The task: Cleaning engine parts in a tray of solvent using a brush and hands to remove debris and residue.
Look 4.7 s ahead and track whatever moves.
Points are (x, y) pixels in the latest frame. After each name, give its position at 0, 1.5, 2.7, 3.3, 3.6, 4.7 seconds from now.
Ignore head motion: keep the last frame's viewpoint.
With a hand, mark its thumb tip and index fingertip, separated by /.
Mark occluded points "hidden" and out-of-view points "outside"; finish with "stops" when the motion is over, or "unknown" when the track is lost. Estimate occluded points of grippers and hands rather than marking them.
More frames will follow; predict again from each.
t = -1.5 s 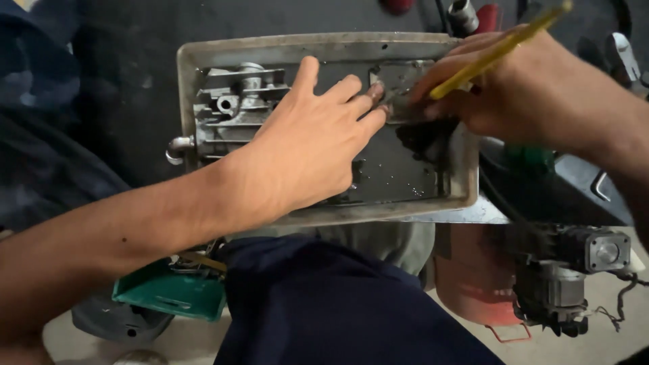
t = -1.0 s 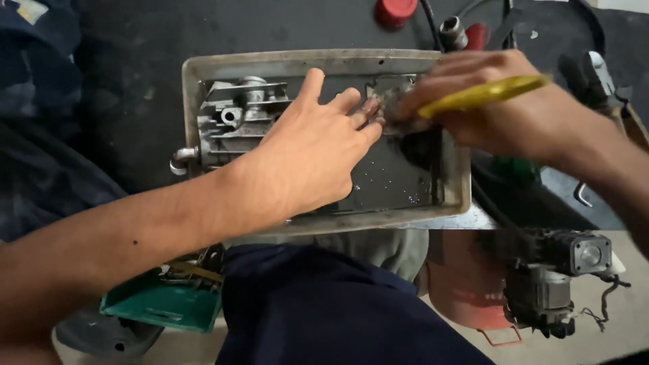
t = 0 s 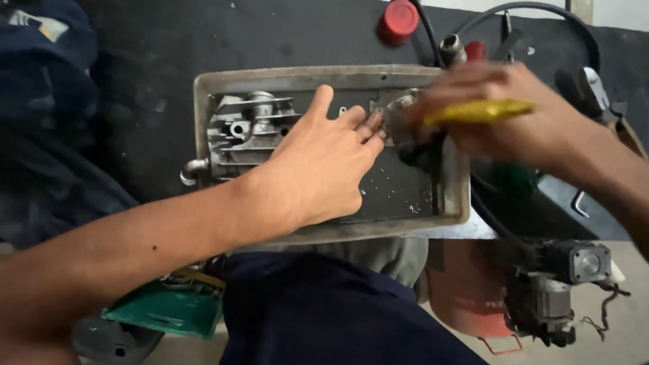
yellow-handled paintbrush: (456, 114) (443, 129) (443, 151) (411, 151) (446, 161) (554, 162)
notched metal valve plate: (396, 115) hidden (408, 114) (394, 108) (414, 112) (430, 125)
left hand: (352, 173)/(377, 132) (361, 170)/(359, 158) (368, 169)/(367, 147) (367, 170)/(367, 153) (362, 164)/(379, 134) (197, 13)/(256, 14)
right hand: (456, 115)/(412, 122) (419, 127)/(393, 126) (445, 147)/(406, 135) (415, 134)/(394, 123) (453, 158)/(413, 139) (484, 152)/(465, 146)

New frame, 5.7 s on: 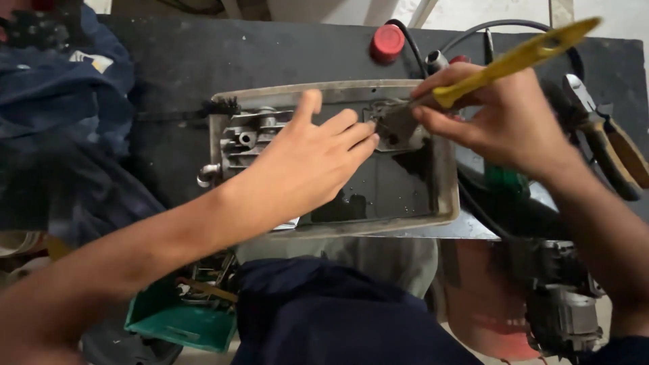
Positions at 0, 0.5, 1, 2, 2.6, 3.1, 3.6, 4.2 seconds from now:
yellow-handled paintbrush: (479, 79) (440, 98) (432, 127) (413, 112) (411, 110) (395, 123) (427, 128) (428, 135)
notched metal valve plate: (396, 126) (388, 127) (390, 123) (373, 119) (372, 120) (365, 119) (386, 118) (387, 119)
left hand: (347, 158)/(361, 139) (346, 169)/(357, 148) (344, 168)/(364, 141) (343, 171)/(363, 141) (341, 172)/(362, 146) (338, 173)/(347, 160) (338, 174)/(366, 141) (337, 173)/(362, 144)
right hand: (417, 119)/(416, 96) (399, 132)/(395, 116) (408, 145)/(404, 127) (385, 130)/(390, 116) (383, 123)/(387, 111) (373, 133)/(376, 120) (397, 143)/(392, 134) (396, 150)/(392, 137)

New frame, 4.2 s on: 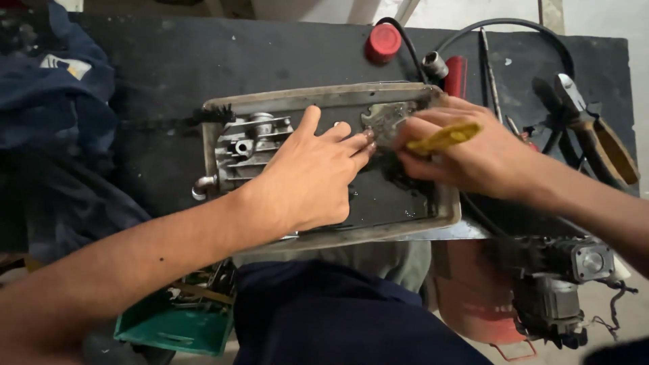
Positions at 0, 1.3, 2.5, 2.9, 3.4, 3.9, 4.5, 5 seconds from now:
yellow-handled paintbrush: (434, 141) (507, 79) (484, 68) (483, 68) (473, 72) (441, 78) stops
thin metal reed valve strip with dark spot: hidden hidden hidden hidden (380, 132) (367, 142) (367, 146) (368, 152)
left hand: (341, 181)/(364, 149) (353, 173)/(371, 143) (363, 127)/(367, 126) (363, 126)/(367, 124) (360, 127)/(362, 129) (345, 149)/(345, 143) (354, 160)/(349, 144) (358, 152)/(359, 167)
right hand: (401, 156)/(397, 143) (440, 122)/(438, 107) (475, 73)/(450, 71) (476, 72)/(453, 68) (455, 87)/(460, 65) (423, 96)/(454, 76) (376, 150)/(381, 163) (378, 152)/(379, 164)

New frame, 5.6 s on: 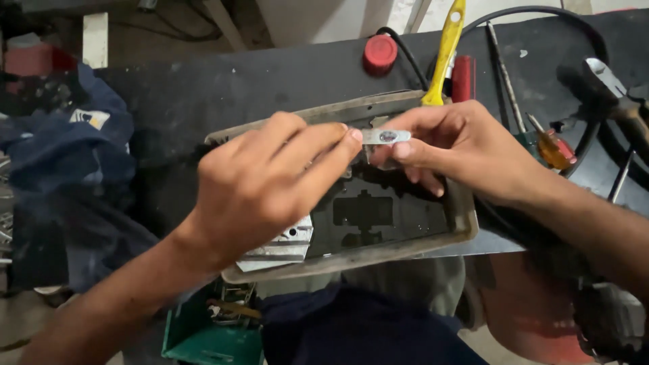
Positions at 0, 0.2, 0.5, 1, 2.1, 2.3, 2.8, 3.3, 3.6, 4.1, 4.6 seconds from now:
thin metal reed valve strip with dark spot: (381, 137) (386, 134) (369, 135) (356, 151) (366, 162) (364, 164) (362, 166) (365, 169) stops
left hand: (354, 139)/(354, 140) (361, 148)/(362, 135) (360, 141)/(354, 134) (358, 156)/(346, 132) (363, 164)/(351, 144) (361, 168)/(347, 143) (353, 169)/(340, 144) (353, 169)/(341, 143) (352, 168)/(341, 144) (355, 172)/(340, 142) (353, 174)/(340, 144)
right hand: (390, 151)/(370, 153) (396, 157)/(377, 159) (387, 145)/(380, 152) (377, 157)/(359, 150) (376, 175)/(369, 177) (380, 170)/(364, 170) (388, 176)/(378, 180) (393, 182)/(384, 179) (393, 178)/(383, 180) (393, 177)/(388, 185) (393, 177)/(385, 186)

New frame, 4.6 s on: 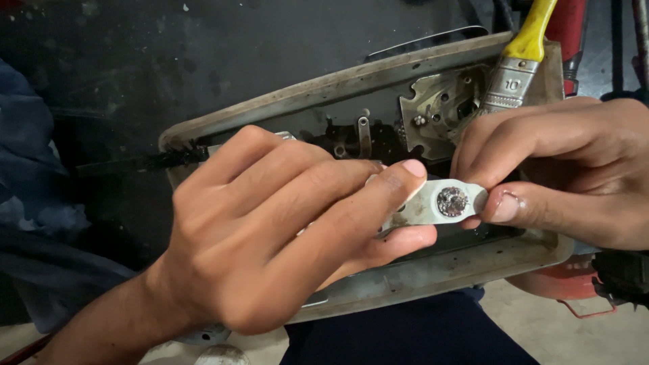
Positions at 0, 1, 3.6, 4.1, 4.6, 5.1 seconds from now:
thin metal reed valve strip with dark spot: (438, 203) (443, 191) hidden hidden (159, 28) (335, 125)
left hand: (432, 227)/(405, 167) (429, 208)/(412, 175) (340, 167)/(373, 165) unknown
right hand: (485, 204)/(463, 211) (476, 189)/(453, 195) unknown

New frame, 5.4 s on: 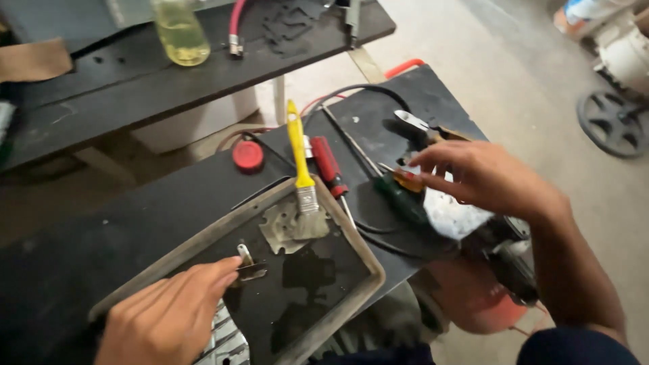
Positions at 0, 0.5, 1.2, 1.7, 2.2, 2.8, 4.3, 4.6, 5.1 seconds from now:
thin metal reed valve strip with dark spot: (250, 267) (248, 265) (251, 266) (222, 260) (190, 254) (175, 257) (205, 260) (208, 263) (205, 268)
dark flat scraper piece: hidden hidden hidden hidden hidden (241, 269) (240, 242) stops
left hand: (232, 274)/(235, 262) (230, 264)/(230, 258) (237, 283)/(240, 265) (235, 281)/(236, 265) (169, 257)/(166, 244) (152, 263)/(150, 245) (200, 274)/(201, 263) (199, 275)/(207, 263) (196, 277)/(208, 265)
right hand: (414, 184)/(408, 173) (487, 177)/(479, 164) (428, 198)/(420, 185) (363, 197)/(357, 186) (320, 269)/(297, 253) (259, 276)/(267, 261) (238, 246)/(236, 233) (240, 251)/(241, 243) (237, 250)/(240, 242)

